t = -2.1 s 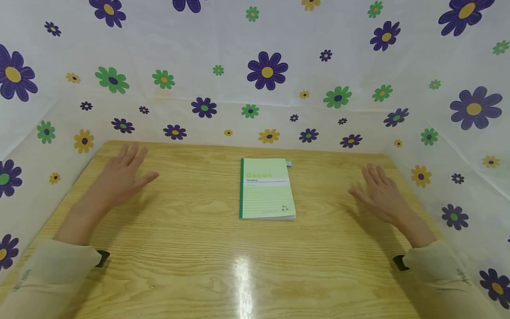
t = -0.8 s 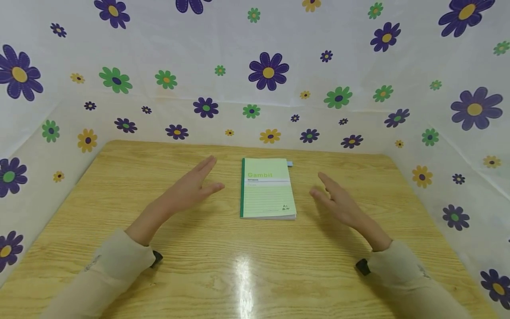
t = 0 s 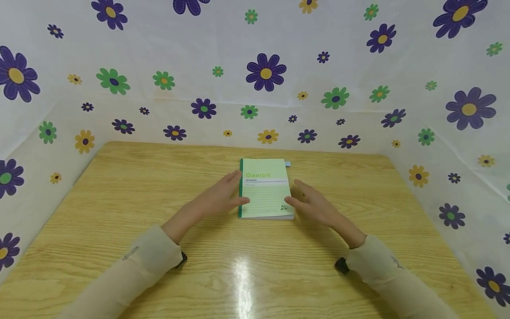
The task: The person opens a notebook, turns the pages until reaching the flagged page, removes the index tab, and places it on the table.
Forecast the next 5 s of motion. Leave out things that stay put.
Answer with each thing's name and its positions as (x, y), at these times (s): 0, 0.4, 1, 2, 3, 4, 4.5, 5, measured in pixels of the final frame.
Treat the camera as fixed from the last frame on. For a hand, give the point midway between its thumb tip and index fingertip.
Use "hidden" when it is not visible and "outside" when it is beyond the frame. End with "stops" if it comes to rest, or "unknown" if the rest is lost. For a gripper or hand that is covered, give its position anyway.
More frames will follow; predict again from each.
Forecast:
green notebook with white lined pages: (265, 189) (264, 189) (264, 188) (265, 186) (258, 190) (252, 189) (248, 188) (242, 187)
right hand: (290, 188) (282, 191) (281, 190) (287, 179) (270, 164) (274, 173) (279, 185) (278, 192)

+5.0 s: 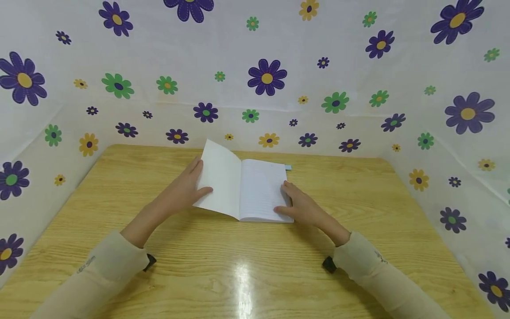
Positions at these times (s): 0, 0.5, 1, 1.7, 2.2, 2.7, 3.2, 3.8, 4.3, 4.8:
left hand: (209, 173) (207, 184) (207, 187) (207, 192) unknown
right hand: (279, 195) (281, 196) (281, 197) (281, 198) (279, 199) (280, 200) (281, 199) (281, 191) (283, 186) (283, 183)

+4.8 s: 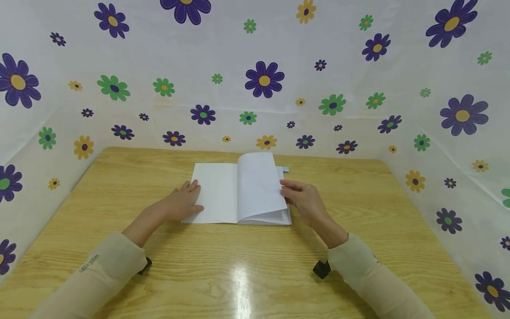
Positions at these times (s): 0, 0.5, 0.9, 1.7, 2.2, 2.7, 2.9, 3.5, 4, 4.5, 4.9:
left hand: (204, 194) (204, 192) (206, 187) (221, 174) (234, 167) (241, 163) (242, 162) (229, 167) (209, 179) (202, 189) (202, 194)
right hand: (281, 185) (277, 182) (275, 180) (264, 176) (253, 174) (244, 173) (242, 173) (258, 173) (283, 175) (286, 186) (281, 196)

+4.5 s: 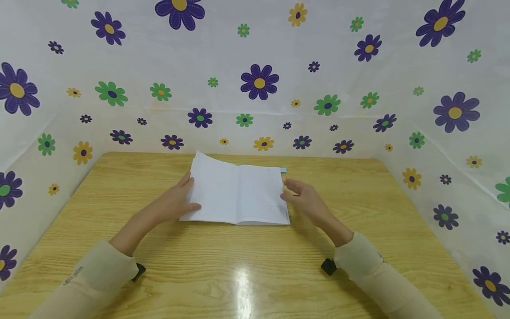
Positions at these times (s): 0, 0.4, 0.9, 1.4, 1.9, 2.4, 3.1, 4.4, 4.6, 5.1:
left hand: (200, 191) (200, 196) (204, 198) (203, 202) unknown
right hand: (284, 187) (278, 196) (276, 201) (276, 203) (276, 202) (276, 202) (279, 202) (282, 188) stops

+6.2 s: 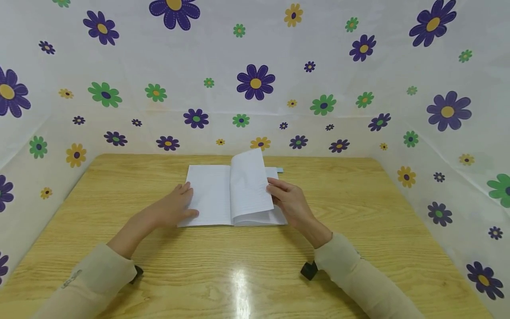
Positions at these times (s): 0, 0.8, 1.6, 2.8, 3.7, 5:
right hand: (268, 182) (266, 178) (253, 175) (241, 175) (270, 177) (277, 194)

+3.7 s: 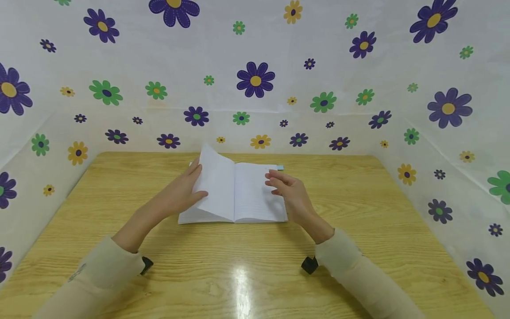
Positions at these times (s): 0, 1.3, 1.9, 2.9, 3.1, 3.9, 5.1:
left hand: (207, 178) (201, 198) unknown
right hand: (270, 174) (277, 192) (272, 200) (273, 200) (274, 199) (275, 200) (277, 182)

